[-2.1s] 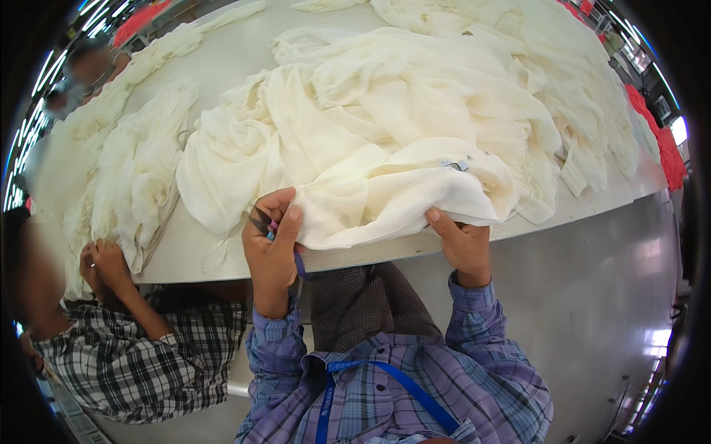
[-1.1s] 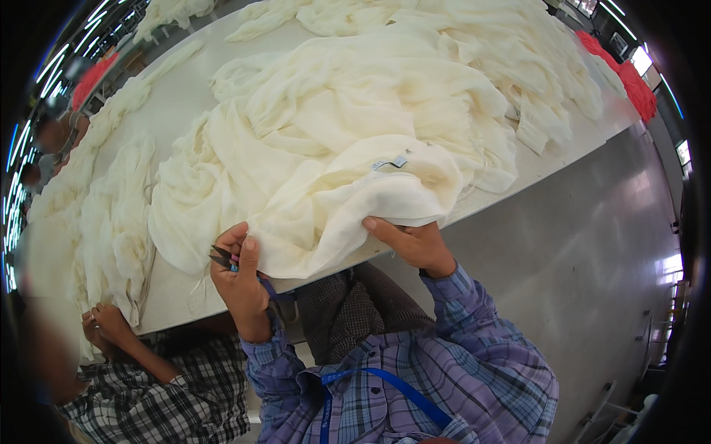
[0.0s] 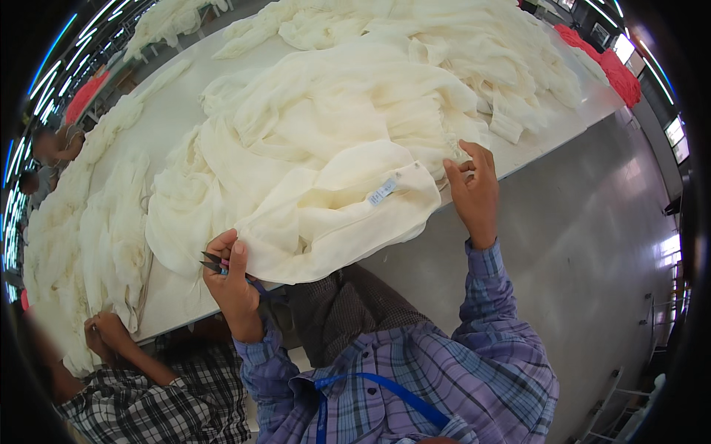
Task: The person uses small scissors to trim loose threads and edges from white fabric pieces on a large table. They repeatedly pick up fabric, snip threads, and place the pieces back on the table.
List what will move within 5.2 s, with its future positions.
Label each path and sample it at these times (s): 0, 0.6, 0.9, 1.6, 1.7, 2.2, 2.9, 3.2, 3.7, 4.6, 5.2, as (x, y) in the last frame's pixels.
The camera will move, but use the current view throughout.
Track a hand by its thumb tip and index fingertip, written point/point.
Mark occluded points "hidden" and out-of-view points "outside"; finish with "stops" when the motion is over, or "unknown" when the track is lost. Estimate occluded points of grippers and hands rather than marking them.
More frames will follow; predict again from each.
thread snips with purple strap: (216, 264) (212, 264) (233, 293) (336, 211) (312, 211) (256, 254) (308, 304) (323, 316) (221, 328) (256, 364) (195, 286)
cream garment with label: (298, 191) (315, 182) (328, 177) (293, 196) (285, 197) (284, 208) (199, 245) (194, 273) (222, 279) (319, 157) (295, 19)
left hand: (238, 240)/(233, 232) (232, 243)/(227, 235) (242, 259)/(234, 254) (360, 194)/(356, 182) (336, 192)/(334, 184) (277, 231)/(272, 224) (333, 294)/(326, 283) (358, 317)/(358, 306) (252, 311)/(240, 306) (279, 354)/(278, 346) (202, 267)/(211, 268)
right hand: (450, 160)/(459, 151) (444, 161)/(448, 153) (438, 151)/(445, 132) (407, 175)/(412, 147) (415, 180)/(423, 147) (424, 230)/(441, 200) (371, 294)/(367, 226) (351, 296)/(343, 240) (438, 269)/(451, 238) (441, 5)/outside unknown

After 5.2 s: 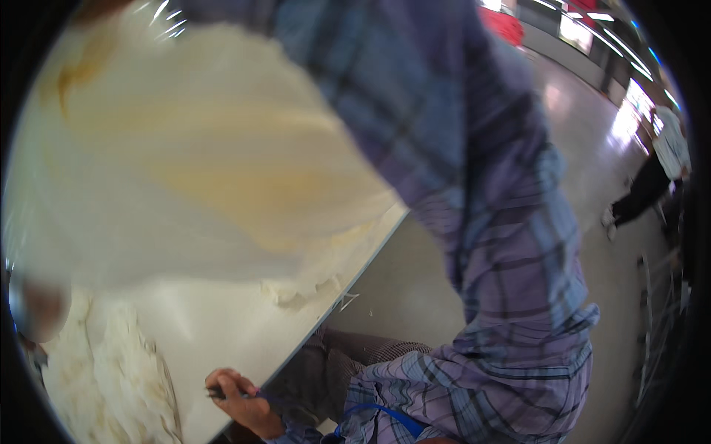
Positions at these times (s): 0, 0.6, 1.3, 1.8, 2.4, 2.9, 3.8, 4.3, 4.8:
thread snips with purple strap: (219, 392) (247, 404) (257, 396) (260, 393) (252, 386) (248, 345) (248, 270) (243, 264) (237, 280)
cream garment with label: (200, 161) (313, 113) (295, 120) stops
cream garment with drawstring: (319, 194) (319, 194) (294, 216) (276, 190) (276, 223) stops
left hand: (218, 376)/(224, 375) (250, 389)/(253, 387) (264, 383)/(261, 375) (267, 378)/(264, 368) (251, 376)/(258, 360) (246, 345)/(239, 329) (311, 371)/(294, 349) (296, 401)/(279, 385) unknown
right hand: outside outside (327, 261)/(306, 242) (296, 209)/(294, 199) (277, 345)/(252, 341) (280, 357)/(256, 346) (248, 271)/(249, 276) (249, 267)/(250, 273) (249, 286)/(254, 292)

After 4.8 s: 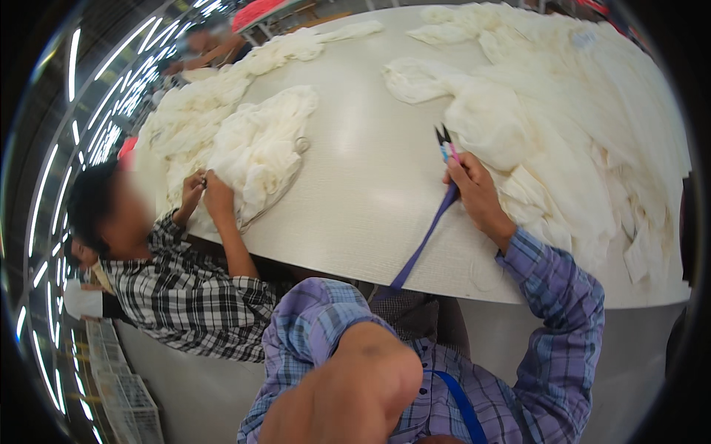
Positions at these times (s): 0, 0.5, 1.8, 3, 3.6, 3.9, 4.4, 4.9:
thread snips with purple strap: (447, 148) (446, 148) (410, 121) (410, 121) (429, 126) (420, 123) (409, 113) (403, 118)
cream garment with drawstring: (517, 150) (517, 150) (517, 150) (525, 155) (508, 143) (505, 117) (492, 115) (532, 108)
left hand: outside (492, 291)/(489, 264) (414, 118)/(423, 119) (412, 119)/(421, 122) (432, 129)/(431, 115) (428, 121)/(430, 116) (408, 108)/(415, 107) (406, 108)/(413, 112)
right hand: (451, 161)/(448, 170) (450, 161)/(446, 171) (547, 122)/(541, 119) (510, 173)/(521, 176) (504, 164)/(503, 131) (520, 167)/(509, 146) (478, 143)/(474, 133) (472, 116)/(475, 104)

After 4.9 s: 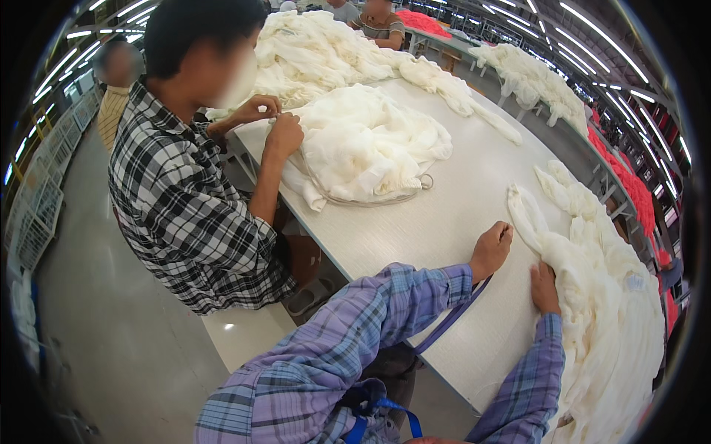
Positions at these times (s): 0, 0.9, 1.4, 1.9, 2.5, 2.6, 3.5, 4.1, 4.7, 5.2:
thread snips with purple strap: (503, 233) (501, 230) (498, 228) (483, 214) (494, 215) (489, 209) (486, 224) (483, 227) (483, 224) (491, 225)
cream garment with drawstring: (578, 300) (560, 306) (564, 301) (572, 288) (560, 301) stops
left hand: (513, 230)/(512, 236) (508, 227)/(508, 231) (509, 225)/(510, 232) (493, 211)/(494, 221) (494, 200)/(492, 204) (494, 198)/(493, 203) (351, 81)/(341, 77) (316, 91)/(312, 96) (332, 54)/(310, 59) (350, 57)/(313, 63)
right hand: (535, 269)/(541, 261) (561, 384)/(563, 375) (522, 357)/(529, 346) (527, 233)/(541, 231) (492, 225)/(485, 220) (494, 225)/(486, 220) (491, 232)/(489, 225) (488, 235)/(486, 228) (489, 232)/(487, 225) (494, 232)/(492, 225)

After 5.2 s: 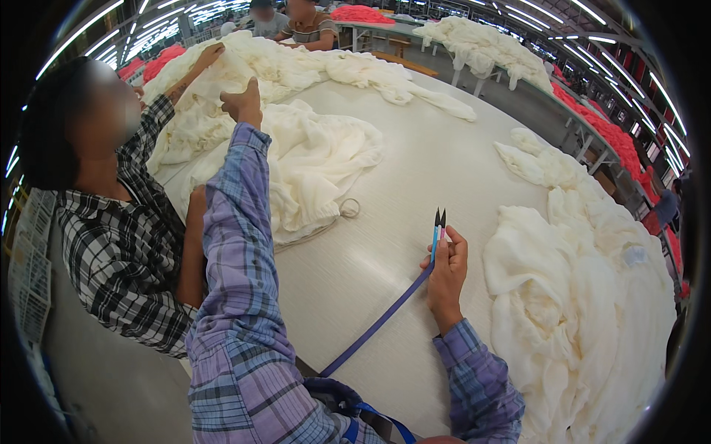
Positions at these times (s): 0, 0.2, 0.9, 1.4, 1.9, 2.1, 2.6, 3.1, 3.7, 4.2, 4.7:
thread snips with purple strap: (439, 231) (440, 235) (442, 238) (446, 235) (443, 222) (453, 222) (495, 258) (571, 401) (528, 365) (526, 347) (531, 338)
cream garment with gathered hem: hidden hidden (173, 75) (173, 75) (305, 45) (360, 87) (464, 66) (486, 248) (465, 294) (444, 299) (479, 287)
right hand: (444, 239)/(442, 229) (445, 243)/(444, 232) (447, 246)/(446, 235) (449, 241)/(450, 231) (448, 228)/(450, 219) (458, 228)/(460, 221) (497, 273)/(509, 256) (568, 411)/(582, 394) (530, 377)/(538, 359) (527, 360)/(535, 343) (532, 352)/(541, 338)

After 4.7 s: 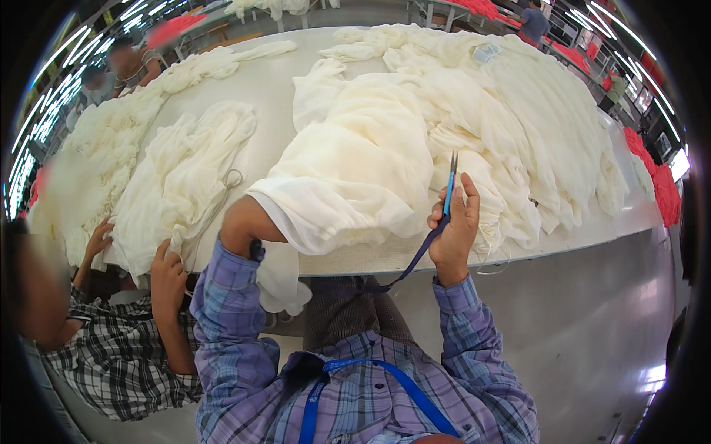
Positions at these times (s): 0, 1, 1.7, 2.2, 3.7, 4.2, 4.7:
thread snips with purple strap: (451, 180) (369, 125) (327, 148) (319, 152) stops
cream garment with drawstring: (472, 155) (472, 155) (462, 137) (447, 113) (464, 144) (461, 130) (441, 112)
cream garment with gathered hem: (353, 166) (363, 121) (344, 136) (340, 137) stops
left hand: (304, 238)/(320, 198) (387, 129)/(389, 134) (341, 144)/(336, 164) (333, 150)/(332, 172) stops
right hand: (460, 190)/(462, 175) (428, 146)/(427, 132) (410, 136)/(408, 110) (436, 115)/(440, 100) (486, 217)/(506, 181) (500, 154)/(496, 138) (471, 138)/(471, 117)

